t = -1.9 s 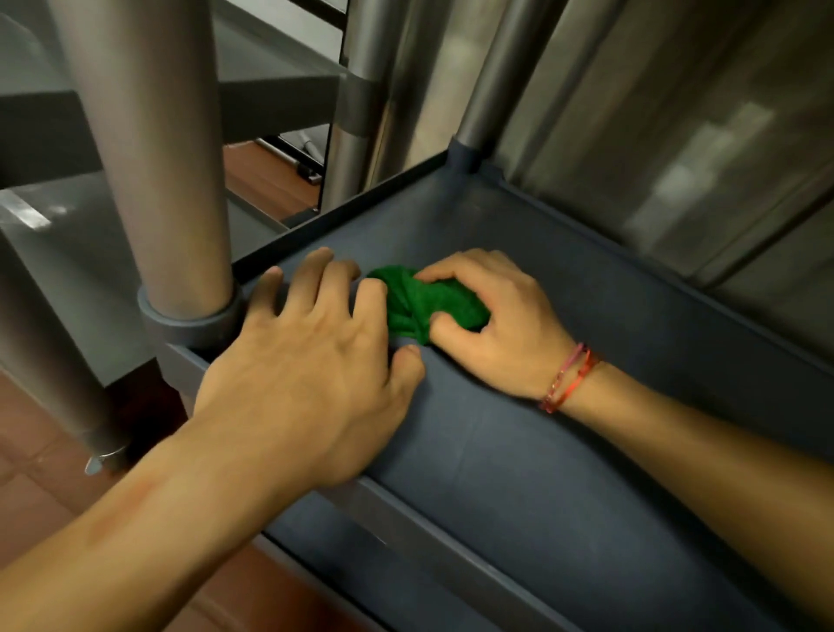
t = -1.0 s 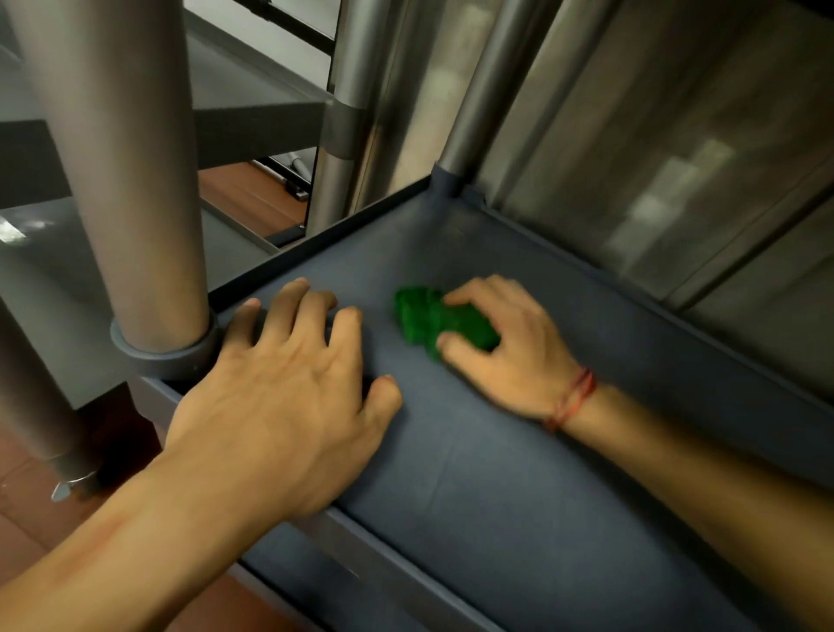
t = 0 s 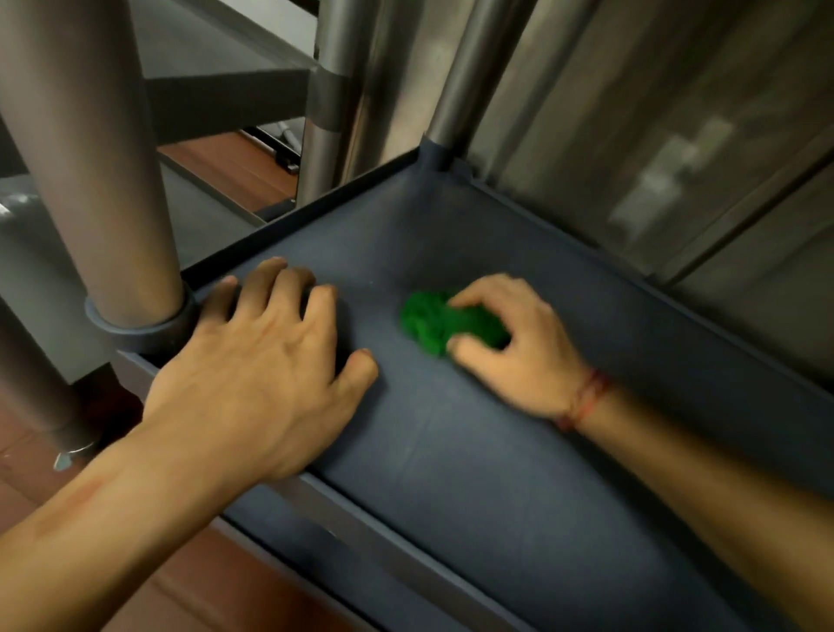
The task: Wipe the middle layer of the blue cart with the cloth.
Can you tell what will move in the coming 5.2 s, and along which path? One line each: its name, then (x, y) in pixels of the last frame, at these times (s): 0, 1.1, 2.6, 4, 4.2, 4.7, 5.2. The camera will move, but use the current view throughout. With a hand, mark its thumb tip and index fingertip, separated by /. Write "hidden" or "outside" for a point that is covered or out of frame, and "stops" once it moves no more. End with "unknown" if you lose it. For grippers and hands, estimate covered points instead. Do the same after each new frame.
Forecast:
green cloth: (450, 324) (449, 490) (561, 242) (567, 498) (558, 524) (605, 277) (582, 488)
left hand: (367, 349)/(320, 322) (375, 325)/(328, 293) (443, 410)/(401, 400) (451, 420)/(396, 387) (454, 421)/(400, 389) (472, 420)/(427, 380) (467, 416)/(424, 378)
right hand: (454, 340)/(454, 311) (472, 510)/(451, 466) (575, 252)/(574, 231) (582, 522)/(581, 480) (581, 541)/(581, 502) (621, 284)/(618, 261) (596, 511)/(582, 464)

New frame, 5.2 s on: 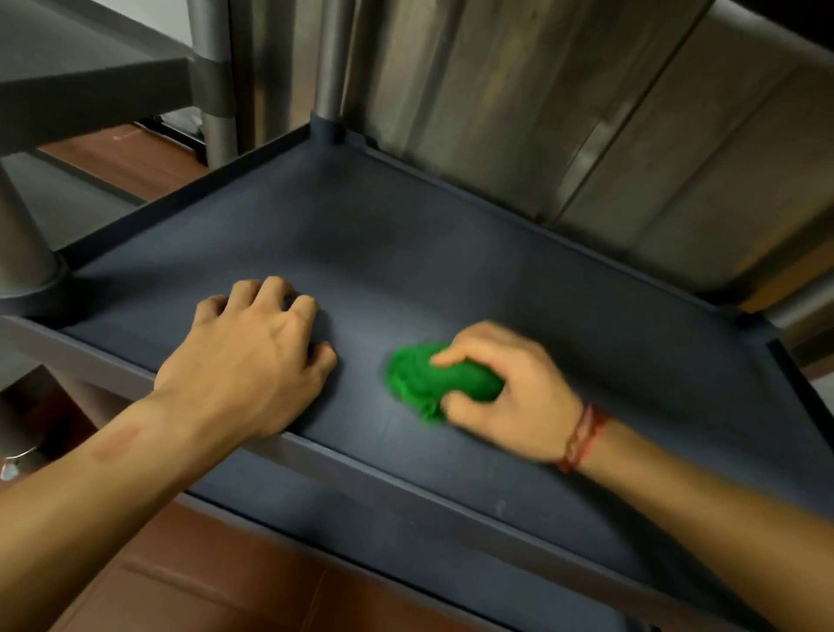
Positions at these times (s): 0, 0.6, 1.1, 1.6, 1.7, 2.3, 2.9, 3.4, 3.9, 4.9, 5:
green cloth: (438, 381) (483, 453) (500, 313) (506, 300) (512, 261) (515, 278) (536, 271) (528, 444) (549, 413) (602, 436) (571, 361)
left hand: (332, 336)/(307, 319) (409, 377)/(381, 369) (438, 393)/(416, 388) (438, 395)/(410, 386) (437, 398)/(409, 391) (432, 404)/(407, 394) (431, 409)/(408, 384) (432, 413)/(397, 398) (437, 414)/(409, 391) (614, 441)/(606, 416) (584, 369)/(577, 349)
right hand: (446, 395)/(440, 364) (502, 456)/(483, 427) (503, 328)/(501, 308) (514, 307)/(509, 294) (519, 270)/(514, 256) (522, 290)/(523, 276) (536, 284)/(540, 271) (552, 466)/(558, 433) (575, 426)/(563, 403) (734, 497)/(702, 494) (731, 495)/(703, 495)

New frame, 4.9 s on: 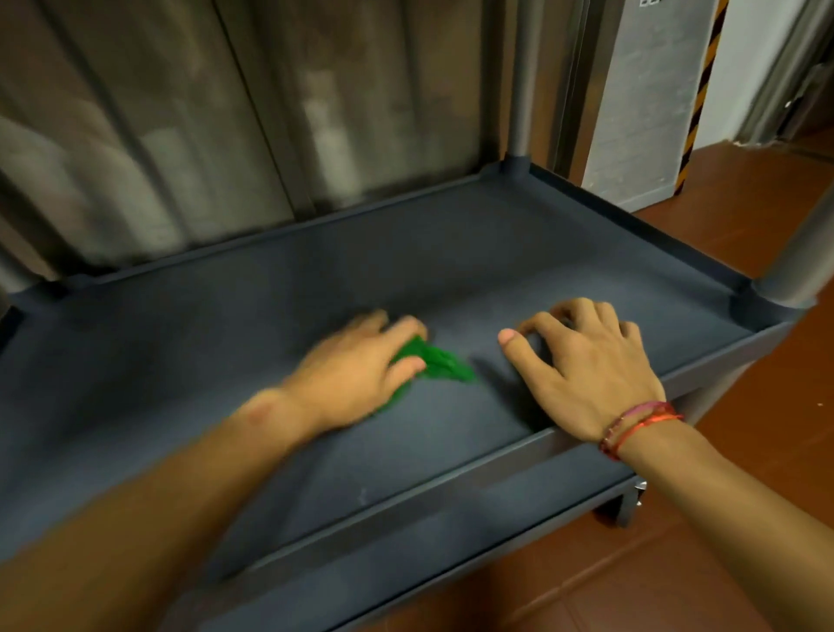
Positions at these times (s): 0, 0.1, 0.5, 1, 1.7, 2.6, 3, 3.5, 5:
green cloth: (421, 362) (377, 319) (437, 378) (377, 269) (352, 223) (392, 217) (449, 283) (428, 266) (569, 373)
left hand: (424, 361)/(420, 342) (386, 318)/(379, 304) (444, 390)/(438, 364) (378, 275)/(349, 246) (329, 231)/(332, 208) (376, 224)/(377, 204) (433, 301)/(440, 275) (404, 278)/(421, 255) (583, 385)/(572, 356)
right hand: (509, 334)/(516, 338) (508, 334)/(518, 338) (501, 331)/(518, 334) (501, 331)/(520, 338) (496, 334)/(520, 331) (498, 332)/(524, 331) (500, 333)/(527, 329) (506, 325)/(531, 315) (616, 273)/(630, 281)

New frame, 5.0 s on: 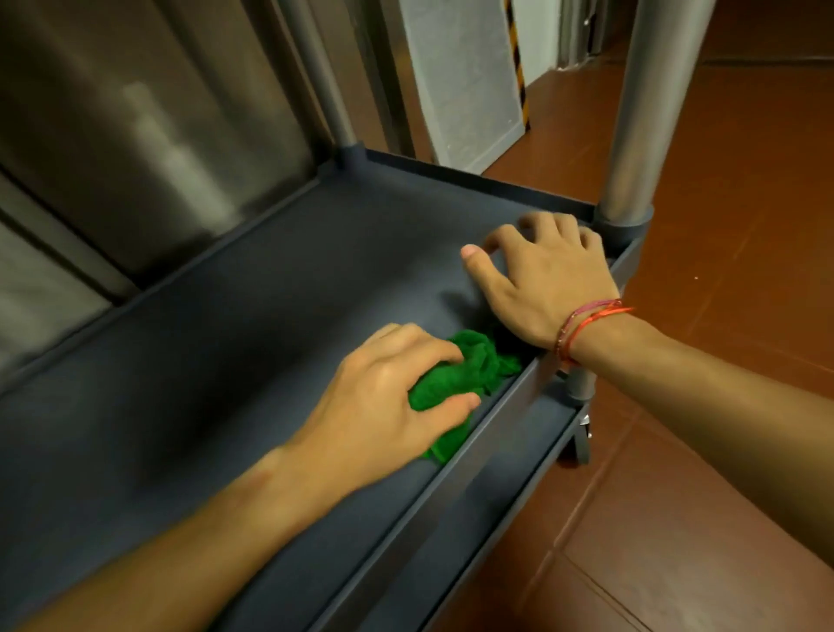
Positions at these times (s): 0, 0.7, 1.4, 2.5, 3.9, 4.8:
green cloth: (456, 382) (366, 269) (260, 225) (352, 226) (411, 189) (467, 197)
left hand: (472, 391)/(454, 359) (373, 281)/(360, 256) (257, 232)/(243, 219) (353, 228)/(349, 216) (413, 200)/(410, 183) (480, 210)/(472, 185)
right hand: (468, 250)/(490, 248) (468, 243)/(491, 244) (468, 241)/(491, 242) (474, 228)/(496, 223) (470, 231)/(490, 226) (474, 231)/(498, 230)

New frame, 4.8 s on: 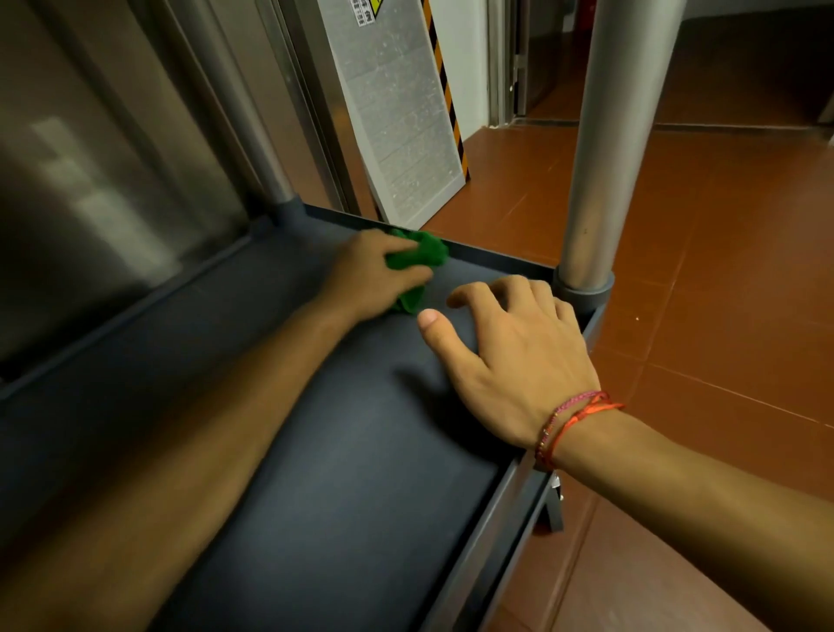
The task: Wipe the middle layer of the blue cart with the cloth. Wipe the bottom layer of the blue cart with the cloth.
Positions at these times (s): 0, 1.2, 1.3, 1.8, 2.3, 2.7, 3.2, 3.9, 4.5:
green cloth: (416, 259) (407, 283) (430, 301) (465, 453) (270, 537) (454, 522) outside outside outside
left hand: (431, 274)/(421, 246) (414, 292)/(411, 282) (454, 309)/(443, 305) (491, 451)/(479, 433) (240, 517)/(281, 476) outside/(502, 497) outside/(563, 592) outside outside/(521, 629)
right hand: (428, 312)/(453, 301) (453, 289)/(478, 253) (453, 289)/(477, 254) (460, 292)/(460, 276) (425, 318)/(438, 338) (464, 388)/(491, 450) outside/(539, 612) outside (645, 578)/(618, 604)

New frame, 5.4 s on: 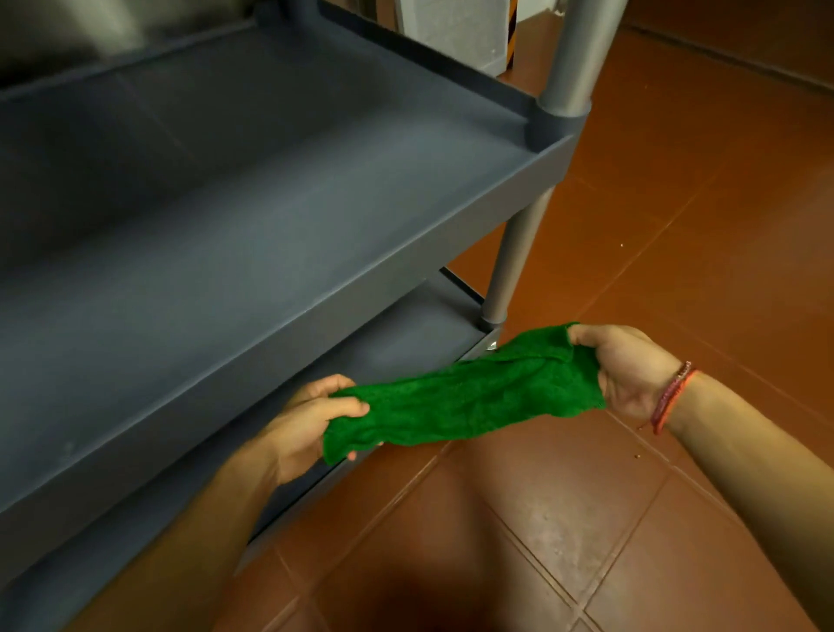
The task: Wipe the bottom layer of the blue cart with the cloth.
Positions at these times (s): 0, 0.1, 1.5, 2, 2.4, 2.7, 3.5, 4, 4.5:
green cloth: (469, 395) (471, 393) (396, 352) (421, 354) (422, 343) (380, 298) (414, 318) (428, 339) (404, 295)
left hand: (372, 414)/(365, 401) (373, 408)/(368, 394) (365, 364)/(371, 333) (419, 357)/(430, 330) (430, 353)/(448, 331) (390, 291)/(392, 270) (427, 330)/(422, 331) (440, 339)/(426, 320) (419, 282)/(402, 284)
right hand: (566, 339)/(543, 355) (557, 339)/(538, 353) (422, 342)/(419, 308) (479, 333)/(492, 336) (475, 312)/(503, 300) (479, 322)/(501, 298) stops

